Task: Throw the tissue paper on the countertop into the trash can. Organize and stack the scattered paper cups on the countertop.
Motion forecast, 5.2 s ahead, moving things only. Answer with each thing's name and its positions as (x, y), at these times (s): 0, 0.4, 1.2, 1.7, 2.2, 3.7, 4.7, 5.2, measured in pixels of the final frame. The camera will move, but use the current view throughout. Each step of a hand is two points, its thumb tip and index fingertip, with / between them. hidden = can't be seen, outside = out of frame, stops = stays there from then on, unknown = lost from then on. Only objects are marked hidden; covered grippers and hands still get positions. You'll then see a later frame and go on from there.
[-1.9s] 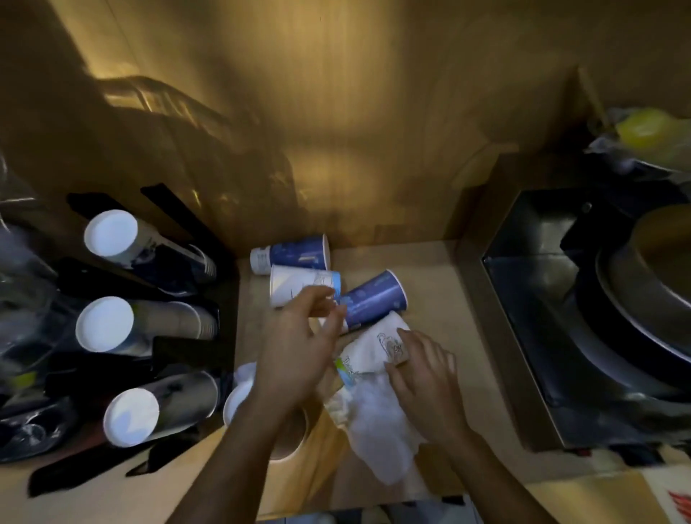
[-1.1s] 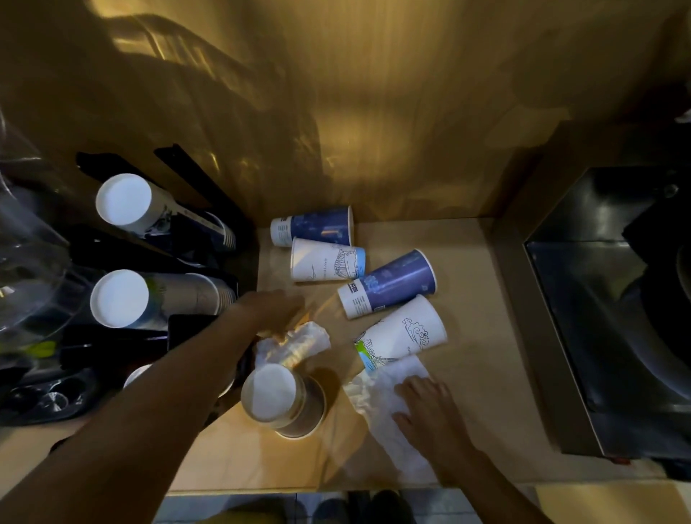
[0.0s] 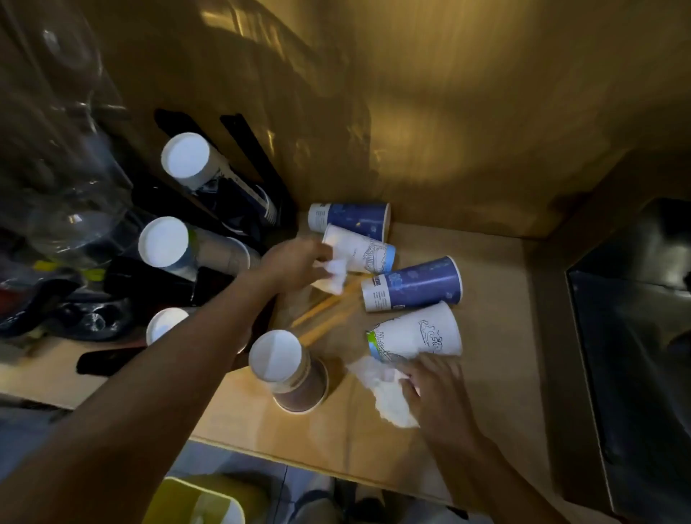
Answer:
small crumpled white tissue: (333, 277) (143, 286) outside outside outside hidden hidden hidden
large crumpled white tissue: (387, 391) (346, 285) outside outside outside hidden hidden hidden
white paper cup with light blue band: (358, 251) (358, 251) (358, 251) (358, 251) (358, 251) (358, 251) (362, 252) (343, 260)
white paper cup with blue-green band: (416, 335) (416, 335) (416, 335) (416, 335) (416, 335) (416, 335) (417, 343) (426, 348)
left hand: (332, 269)/(327, 263) (207, 230)/(206, 243) outside outside outside (213, 257)/(213, 225) (352, 256)/(358, 234) (342, 269)/(347, 238)
right hand: (406, 379)/(405, 381) (368, 278)/(369, 287) outside outside outside (260, 243)/(261, 210) (389, 359)/(383, 317) (395, 389)/(393, 349)

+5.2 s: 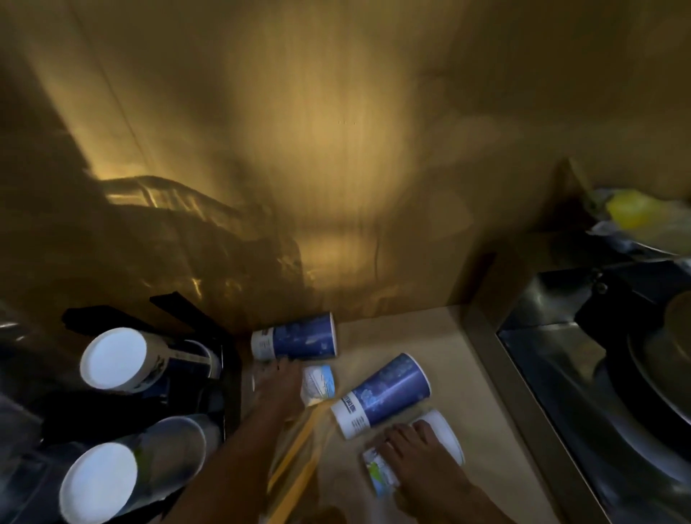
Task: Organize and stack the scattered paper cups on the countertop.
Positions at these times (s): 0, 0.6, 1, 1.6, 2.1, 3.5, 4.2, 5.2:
white paper cup with light blue band: (302, 384) (315, 415) (320, 416) (326, 440) hidden hidden hidden hidden
white paper cup with blue-green band: (415, 452) (401, 441) (376, 404) (326, 385) (316, 405) (322, 403) stops
dark blue paper cup: (296, 338) (296, 338) (296, 338) (296, 338) (296, 338) (320, 333) (393, 392) (404, 444)
dark blue paper cup: (382, 395) (382, 395) (382, 395) (382, 395) (382, 395) (413, 376) (481, 343) (418, 413)
left hand: (304, 395)/(299, 358) (328, 436)/(305, 377) (336, 439)/(311, 382) (339, 446)/(316, 382) (335, 443)/(311, 386) (302, 352)/(287, 319) (407, 383)/(412, 337) (412, 428)/(398, 388)
right hand: (407, 521)/(387, 470) (383, 451)/(374, 446) (357, 415)/(374, 353) (316, 401)/(336, 351) (321, 425)/(316, 383) (382, 417)/(360, 378) (462, 326)/(496, 289) (406, 421)/(415, 384)

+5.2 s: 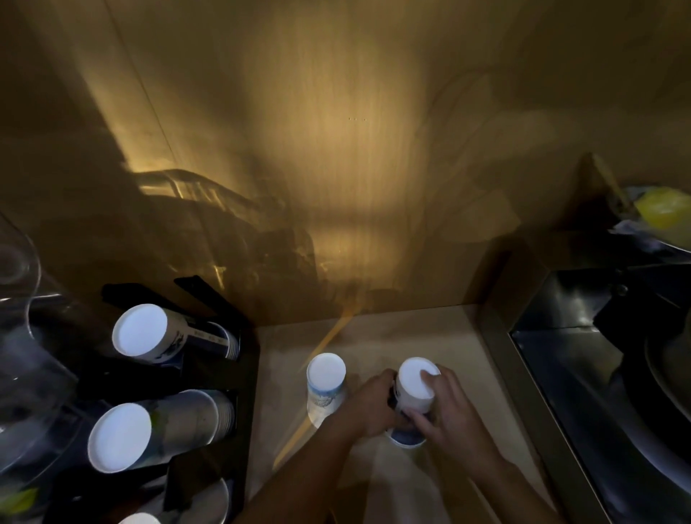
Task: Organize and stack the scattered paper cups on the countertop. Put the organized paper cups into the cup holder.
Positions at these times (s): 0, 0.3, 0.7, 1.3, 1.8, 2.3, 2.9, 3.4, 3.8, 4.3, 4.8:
dark blue paper cup: (411, 401) (410, 400) (412, 423) stops
stack of blue paper cups with star pattern: hidden hidden outside outside (296, 518) (284, 463) (284, 460) (281, 490) (279, 508) (274, 490) (291, 487)
white paper cup with blue-green band: hidden hidden hidden hidden hidden (284, 361) (290, 348) (304, 347) (332, 347) (336, 335) (325, 402)
left hand: (413, 419)/(402, 380) (405, 413)/(396, 379) (358, 395)/(345, 368) (302, 474)/(279, 516) (311, 498)/(284, 444) (329, 417)/(258, 357) (345, 423)/(259, 338) (340, 445)/(264, 359) (337, 454)/(277, 379) (301, 456)/(233, 412) (325, 447)/(269, 414)
right hand: (407, 412)/(418, 377) (405, 406)/(419, 375) (382, 409)/(384, 404) (329, 480)/(338, 515) (293, 521)/(324, 429) (324, 388)/(321, 355) (333, 345)/(325, 364) (365, 304)/(317, 274) (364, 347)/(336, 306) (309, 389)/(342, 338) (305, 407)/(297, 400)

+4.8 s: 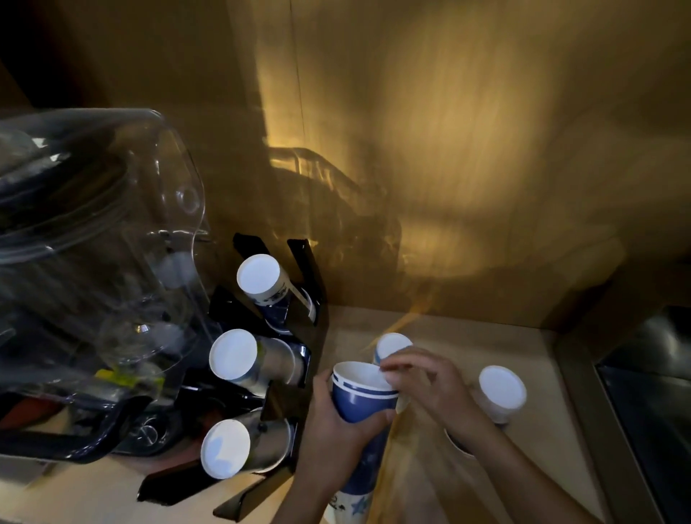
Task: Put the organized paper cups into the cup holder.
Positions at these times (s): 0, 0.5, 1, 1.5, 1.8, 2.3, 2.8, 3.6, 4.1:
stack of blue paper cups with star pattern: (360, 438) (378, 446) (362, 448) (355, 403) (368, 290) (254, 220) (268, 278) (264, 293) (264, 293)
left hand: (395, 412)/(350, 370) (394, 415)/(380, 373) (403, 416)/(362, 371) (327, 327)/(348, 319) (299, 294)/(312, 276) (195, 212)/(246, 213) (268, 270)/(248, 241) (481, 402)/(473, 362) (472, 459)/(443, 413)
right hand: (382, 372)/(377, 364) (400, 363)/(400, 376) (384, 383)/(388, 395) (380, 361)/(357, 315) (325, 365)/(337, 304) (249, 287)/(279, 227) (264, 289)/(271, 253) (476, 383)/(495, 338) (472, 414)/(490, 355)

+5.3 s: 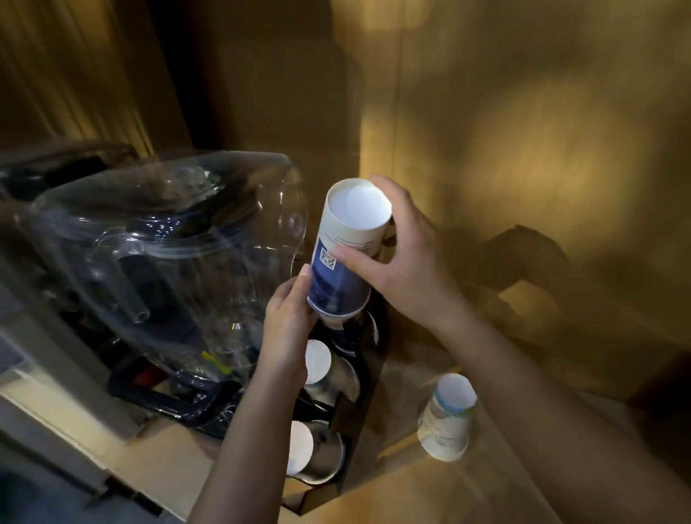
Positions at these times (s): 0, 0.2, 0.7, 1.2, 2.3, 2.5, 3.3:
dark blue paper cup: (348, 252) (334, 262) (337, 297) stops
white paper cup with blue-green band: (448, 416) (448, 416) (448, 416) (448, 416) (453, 335) (420, 302) (306, 364)
left hand: (310, 265)/(322, 272) (307, 268)/(326, 275) (346, 301)/(331, 275) (420, 332)/(414, 307) (416, 354)/(422, 358) (361, 317)/(386, 328) (306, 348)/(288, 319)
right hand: (332, 247)/(367, 178) (316, 264)/(343, 196) (350, 305)/(345, 268) (424, 323)/(434, 287) (439, 322)/(469, 268) (409, 293)/(440, 227) (307, 381)/(308, 334)

